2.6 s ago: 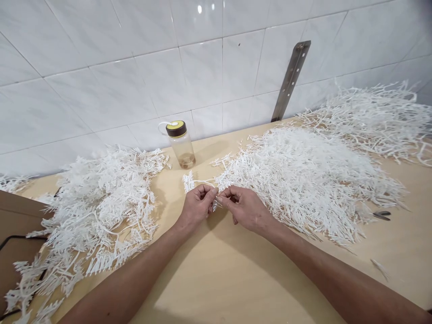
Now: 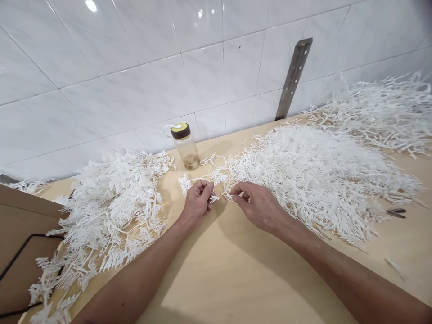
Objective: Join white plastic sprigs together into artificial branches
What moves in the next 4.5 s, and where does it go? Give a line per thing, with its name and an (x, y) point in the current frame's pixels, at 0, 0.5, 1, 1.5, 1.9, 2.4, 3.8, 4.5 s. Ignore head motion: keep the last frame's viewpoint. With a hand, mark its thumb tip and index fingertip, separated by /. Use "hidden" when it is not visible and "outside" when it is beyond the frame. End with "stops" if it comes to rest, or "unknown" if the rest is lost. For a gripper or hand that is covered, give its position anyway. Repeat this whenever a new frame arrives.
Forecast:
left hand: (217, 182)/(211, 190) (223, 185)/(217, 193) (224, 187)/(219, 194) (227, 189)/(224, 196) (227, 189)/(220, 200) (226, 190)/(221, 200) (227, 192)/(222, 200) (222, 186)/(216, 193)
right hand: (237, 195)/(232, 196) (221, 201)/(222, 206) (220, 206)/(226, 213) (229, 200)/(230, 208) (228, 202)/(228, 211) (231, 198)/(227, 199) (229, 203)/(228, 208) (233, 193)/(232, 195)

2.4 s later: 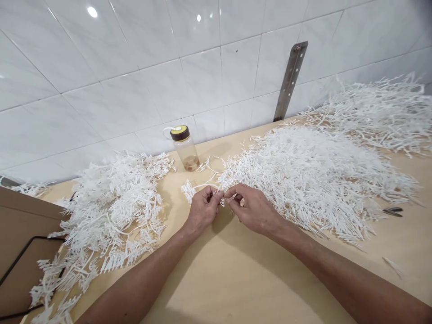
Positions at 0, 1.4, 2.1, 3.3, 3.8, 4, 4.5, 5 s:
left hand: (225, 191)/(220, 201) (226, 193)/(221, 201) (221, 187)/(215, 194) (223, 189)/(218, 197) (218, 187)/(213, 193) (218, 185)/(213, 194) (223, 186)/(220, 196) (223, 187)/(218, 197)
right hand: (230, 199)/(226, 200) (228, 204)/(227, 209) (232, 194)/(230, 196) (226, 203)/(226, 211) (227, 225)/(229, 232) (230, 206)/(230, 208) (225, 202)/(227, 208) (224, 214)/(228, 224)

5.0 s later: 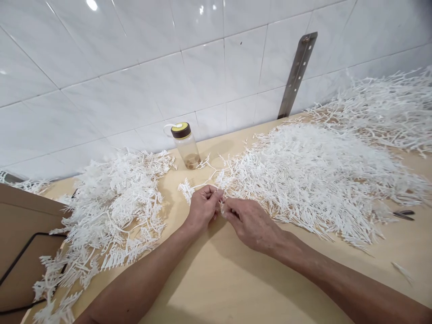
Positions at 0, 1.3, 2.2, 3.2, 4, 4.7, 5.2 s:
white plastic branch with sprigs: (208, 184) (216, 182) (217, 184) (218, 188) (218, 187) (219, 192) (216, 183)
left hand: (225, 186)/(219, 196) (224, 189)/(220, 195) (227, 198)/(219, 200) (228, 193)/(222, 199) (225, 189)/(220, 195) (218, 184)/(223, 188) (229, 193)/(224, 196)
right hand: (225, 214)/(230, 224) (232, 189)/(233, 193) (232, 193)/(233, 199) (229, 190)/(233, 196) (231, 198)/(236, 200) (231, 200)/(232, 200) (227, 195)/(234, 196)

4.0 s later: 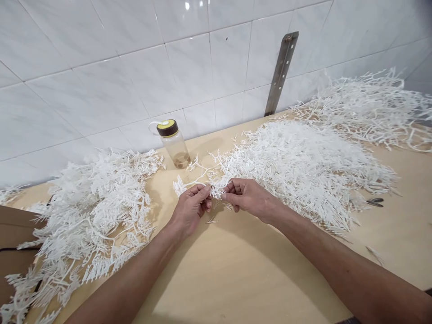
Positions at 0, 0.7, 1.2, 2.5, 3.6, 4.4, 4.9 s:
left hand: (214, 188)/(210, 194) (207, 183)/(212, 186) (219, 191)/(214, 194) (218, 192)/(216, 202) (223, 196)/(213, 202) (219, 190)/(207, 202) (220, 193)/(210, 203)
right hand: (221, 196)/(226, 198) (220, 198)/(222, 198) (217, 194)/(224, 194) (221, 185)/(225, 195) (220, 194)/(221, 199) (221, 194)/(219, 197) (225, 191)/(223, 197)

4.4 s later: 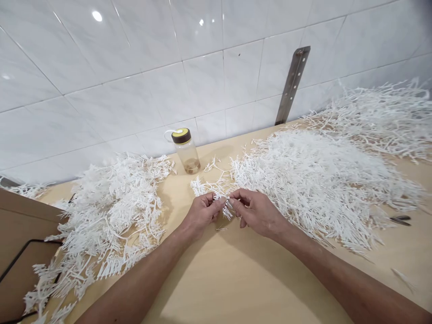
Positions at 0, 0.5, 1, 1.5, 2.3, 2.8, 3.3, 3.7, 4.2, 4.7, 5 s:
right hand: (232, 201)/(230, 204) (236, 199)/(234, 204) (243, 197)/(243, 203) (246, 187)/(243, 190) (234, 202)/(234, 207) (237, 201)/(236, 207) (238, 200)/(238, 207) (236, 207)/(232, 198) (231, 204)/(230, 204) stops

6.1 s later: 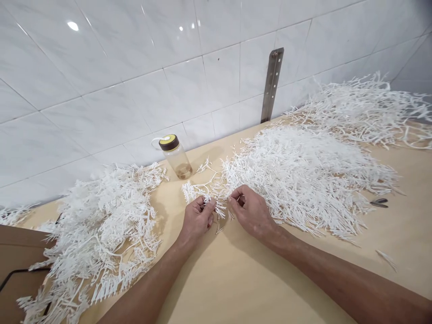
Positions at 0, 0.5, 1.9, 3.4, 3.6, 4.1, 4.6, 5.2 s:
right hand: (232, 199)/(233, 200) (222, 204)/(219, 206) (222, 208)/(221, 212) (218, 208)/(222, 216) (219, 209)/(222, 216) (222, 213)/(225, 216) (227, 202)/(230, 203) (221, 208)/(218, 215)

